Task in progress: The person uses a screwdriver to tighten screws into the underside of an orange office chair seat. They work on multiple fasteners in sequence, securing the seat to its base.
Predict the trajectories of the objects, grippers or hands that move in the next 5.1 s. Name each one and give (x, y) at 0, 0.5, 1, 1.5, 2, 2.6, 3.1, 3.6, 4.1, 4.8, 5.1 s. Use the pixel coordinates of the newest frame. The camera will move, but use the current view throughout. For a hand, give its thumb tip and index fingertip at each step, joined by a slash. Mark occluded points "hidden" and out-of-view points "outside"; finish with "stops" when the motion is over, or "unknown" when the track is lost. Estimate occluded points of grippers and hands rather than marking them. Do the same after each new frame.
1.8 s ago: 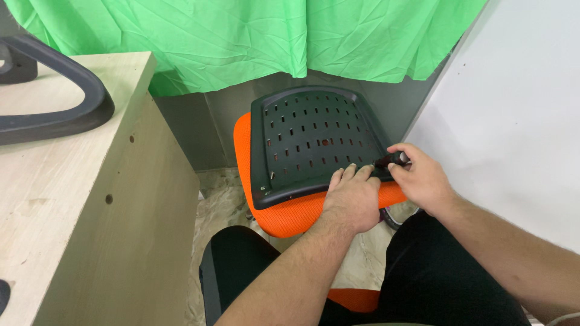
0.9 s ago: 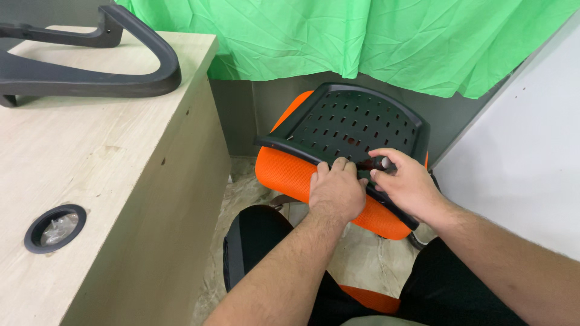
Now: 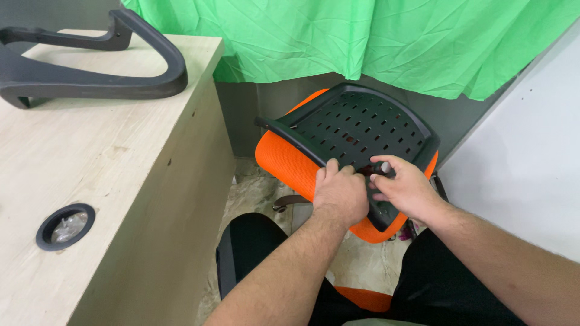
red and black screwdriver: (372, 169) (402, 185) (407, 186) (403, 177) (406, 177) (408, 178) (409, 179) (406, 177) (405, 175) (397, 175) (396, 175)
left hand: (357, 197)/(356, 189) (379, 219)/(377, 216) (374, 216)/(370, 215) (361, 218)/(353, 213) (361, 213)/(352, 212) (365, 212)/(356, 210) (366, 210)/(356, 207) (366, 209)/(360, 208) (370, 206)/(367, 208) (379, 196)/(380, 198) (379, 197)/(377, 200)
right hand: (371, 177)/(368, 161) (407, 182)/(403, 177) (415, 180)/(406, 180) (412, 165)/(408, 168) (416, 161)/(412, 164) (418, 161)/(415, 165) (423, 162)/(417, 165) (417, 163)/(414, 161) (420, 165)/(414, 149) (401, 165)/(398, 145) (400, 167)/(396, 146)

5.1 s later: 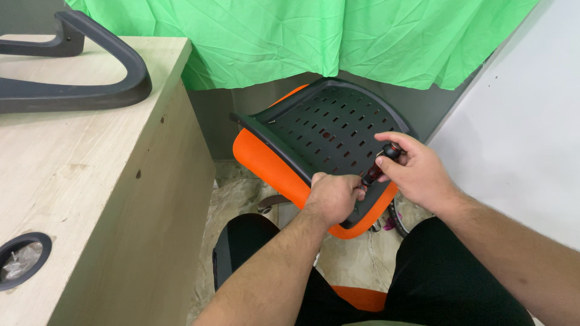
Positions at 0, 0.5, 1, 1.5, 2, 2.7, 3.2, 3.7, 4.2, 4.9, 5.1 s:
red and black screwdriver: (376, 169) (376, 164) (375, 158) (373, 161) (371, 160) (369, 159) (368, 158) (364, 161) (367, 161) (374, 159) (375, 162)
left hand: (362, 192)/(360, 195) (368, 191)/(363, 174) (370, 171)/(371, 162) (369, 179)/(365, 170) (366, 172)/(368, 168) (372, 177)/(371, 171) (367, 176)/(364, 165) (363, 180)/(360, 170) (366, 177)/(364, 167) (367, 173)/(370, 167) (369, 176)/(368, 171)
right hand: (379, 161)/(374, 140) (379, 151)/(371, 131) (386, 140)/(376, 124) (380, 143)/(371, 130) (385, 146)/(372, 130) (382, 143)/(370, 131) (372, 148)/(363, 131) (372, 144)/(360, 130) (375, 149)/(366, 131) (390, 143)/(379, 127) (383, 142)/(373, 132)

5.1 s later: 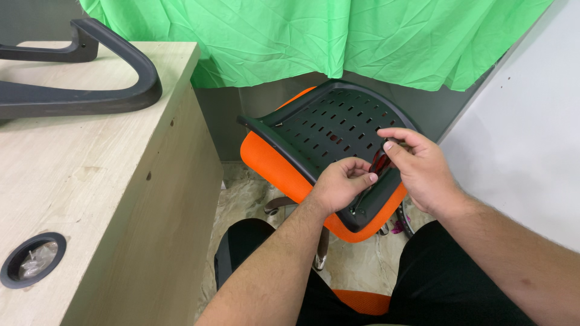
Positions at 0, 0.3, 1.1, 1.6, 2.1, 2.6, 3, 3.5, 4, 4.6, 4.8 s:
right hand: (388, 143)/(378, 133) (386, 143)/(378, 130) (388, 138)/(377, 129) (394, 137)/(382, 131) (398, 140)/(385, 130) (391, 138)/(381, 131) (398, 138)/(388, 131) (394, 137)/(383, 126) (396, 137)/(385, 130) (400, 138)/(385, 132) (403, 138)/(390, 127)

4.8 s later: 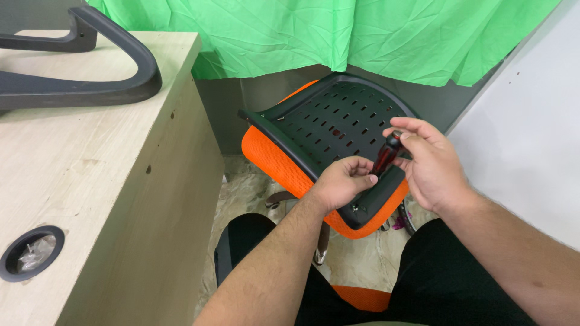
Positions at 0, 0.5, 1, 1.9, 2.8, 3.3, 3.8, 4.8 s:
right hand: (406, 134)/(393, 123) (406, 135)/(390, 127) (394, 136)/(382, 127) (400, 134)/(389, 128) stops

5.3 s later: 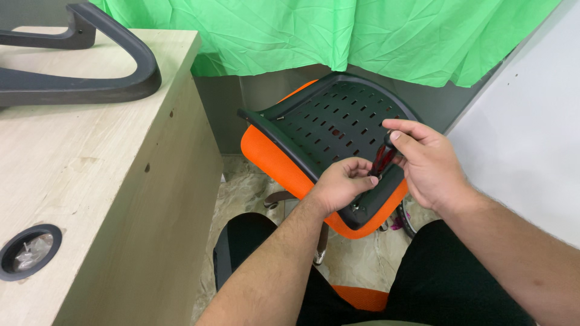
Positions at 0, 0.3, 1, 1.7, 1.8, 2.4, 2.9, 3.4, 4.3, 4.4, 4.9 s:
left hand: (375, 181)/(374, 172) (375, 181)/(374, 172) (373, 172)/(379, 168) (355, 208)/(353, 203) (355, 205)/(355, 205) (350, 209)/(353, 206) (359, 211)/(349, 205) (362, 212)/(350, 203) (359, 206)/(354, 207) stops
right hand: (394, 131)/(383, 122) (396, 133)/(385, 122) (401, 134)/(387, 122) (405, 134)/(391, 125) (402, 136)/(388, 127) (394, 137)/(385, 126) (402, 141)/(389, 125) (389, 144)/(386, 124) (393, 146)/(388, 124) (388, 145)/(387, 125) (393, 145)/(392, 121)

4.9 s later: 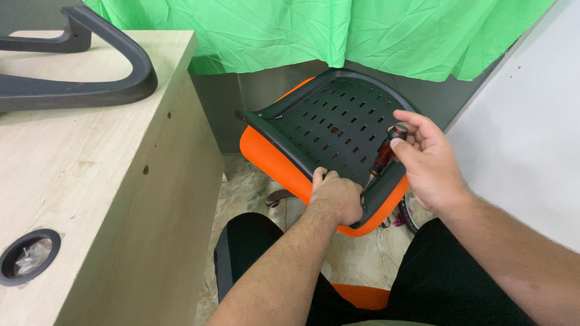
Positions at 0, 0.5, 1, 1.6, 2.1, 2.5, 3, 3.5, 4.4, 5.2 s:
red and black screwdriver: (384, 156) (385, 154) (387, 158) (388, 154) (387, 155) (388, 154) (389, 153) (401, 142) (392, 165) (396, 167)
left hand: (360, 204)/(355, 205) (365, 209)/(351, 200) (365, 211)/(351, 203) (366, 210)/(350, 203) (364, 209)/(350, 203) (359, 208)/(356, 205) (367, 207)/(353, 200) (359, 194)/(353, 190) (347, 185)/(346, 186) (354, 206)/(356, 204)
right hand: (394, 142)/(392, 117) (401, 139)/(391, 121) (393, 139)/(387, 121) (401, 144)/(396, 118) (403, 138)/(393, 120) (403, 139)/(396, 119) (402, 141)/(397, 114) (405, 136)/(416, 107) (399, 162)/(396, 149) (405, 159)/(403, 154)

